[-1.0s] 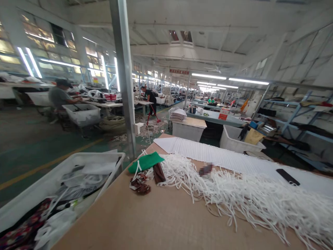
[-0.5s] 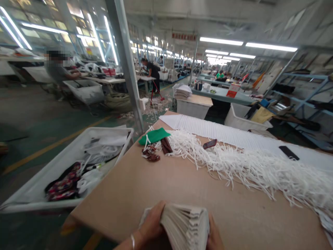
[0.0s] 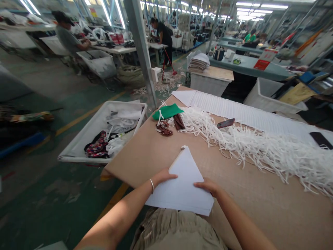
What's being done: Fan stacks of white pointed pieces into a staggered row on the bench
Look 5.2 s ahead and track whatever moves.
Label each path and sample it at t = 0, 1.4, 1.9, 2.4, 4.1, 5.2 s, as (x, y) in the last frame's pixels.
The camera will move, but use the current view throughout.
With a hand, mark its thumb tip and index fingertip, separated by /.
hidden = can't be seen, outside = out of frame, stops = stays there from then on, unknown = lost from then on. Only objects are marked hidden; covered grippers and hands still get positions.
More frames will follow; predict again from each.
stack of white pointed fabric pieces: (183, 186) (181, 186) (148, 164) (142, 158) (145, 149) (145, 149)

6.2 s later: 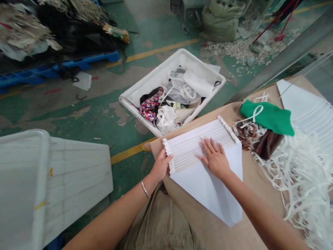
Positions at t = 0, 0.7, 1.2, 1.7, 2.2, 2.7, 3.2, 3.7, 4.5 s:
left hand: (174, 154)/(173, 145) (202, 175)/(207, 162) (191, 150)/(193, 139) (187, 149)/(191, 138) (186, 139)/(193, 134) (185, 139)/(192, 133) (185, 137)/(192, 130) (183, 136)/(192, 133) (185, 138)/(193, 133)
right hand: (201, 157)/(202, 142) (220, 201)/(231, 192) (203, 158)/(209, 144) (195, 161)/(202, 146) (219, 131)/(203, 127) (219, 131)/(201, 127) (216, 134)/(199, 131) (217, 146)/(202, 143) (220, 151)/(207, 146)

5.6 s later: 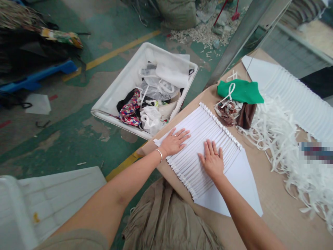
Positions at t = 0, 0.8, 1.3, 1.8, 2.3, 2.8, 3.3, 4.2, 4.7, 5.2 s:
stack of white pointed fabric pieces: (205, 157) (207, 159) (208, 159) (208, 159) (208, 160) (209, 161) (210, 164) (210, 165) (215, 169) (219, 172)
left hand: (186, 145)/(192, 136) (190, 147)/(197, 141) (188, 147)/(197, 141) (193, 154)/(201, 148) (194, 156)/(201, 149) (195, 157)/(201, 149) (202, 165)/(210, 158) (213, 175)/(221, 169) (213, 175)/(222, 168) (217, 179)/(227, 172)
right hand: (201, 153)/(206, 142) (222, 140)/(207, 138) (219, 139)/(206, 137) (227, 146)/(214, 143) (227, 151)/(214, 149) (215, 166)/(223, 155) (212, 167)/(220, 154) (222, 175)/(229, 163) (221, 177)/(228, 165) (235, 188)/(241, 175)

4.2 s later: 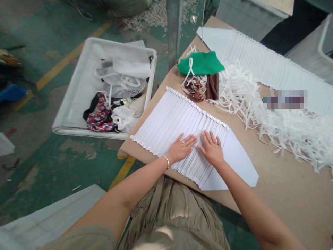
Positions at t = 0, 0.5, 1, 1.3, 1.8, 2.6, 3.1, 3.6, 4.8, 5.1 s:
stack of white pointed fabric pieces: (188, 142) (194, 144) (197, 145) (198, 146) (197, 146) (198, 146) (199, 147) (200, 147) (204, 151) (205, 152)
left hand: (192, 150)/(198, 142) (193, 150)/(199, 141) (197, 152)/(204, 143) (198, 152)/(205, 143) (201, 154)/(206, 146) (208, 159)/(213, 150) (208, 159)/(214, 150) (214, 165)/(219, 155) (219, 167)/(223, 157) (219, 167)/(224, 157)
right hand: (201, 147)/(204, 134) (201, 149)/(203, 136) (214, 153)/(216, 141) (204, 155)/(205, 142) unknown

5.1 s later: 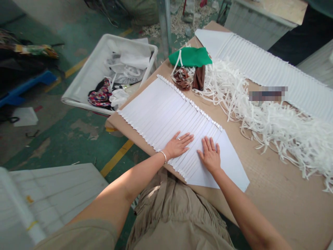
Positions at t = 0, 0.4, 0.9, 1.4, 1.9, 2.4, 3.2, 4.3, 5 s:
stack of white pointed fabric pieces: (177, 133) (179, 133) (177, 131) (178, 132) (180, 133) (181, 133) (179, 132) (183, 135) (183, 136)
left hand: (188, 149)/(194, 141) (186, 143)/(192, 135) (188, 145)/(193, 136) (196, 157)/(202, 149) (196, 157)/(203, 149) (195, 154)/(200, 145) (195, 154)/(200, 144) (205, 163)/(211, 154) (207, 169)/(214, 159)
right hand: (200, 151)/(204, 139) (191, 144)/(194, 131) (211, 144)/(218, 133) (208, 163)/(214, 150) (207, 165)/(212, 151) unknown

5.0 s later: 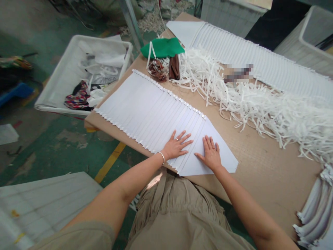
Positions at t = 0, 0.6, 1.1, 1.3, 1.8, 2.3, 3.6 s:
stack of white pointed fabric pieces: (161, 124) (162, 125) (162, 124) (161, 125) (160, 123) (161, 129) (182, 135)
left hand: (188, 152)/(193, 142) (188, 153)/(193, 141) (188, 151)/(192, 139) (188, 149)/(192, 138) (184, 159)/(189, 148) (187, 167)/(191, 155) (195, 165)/(195, 153)

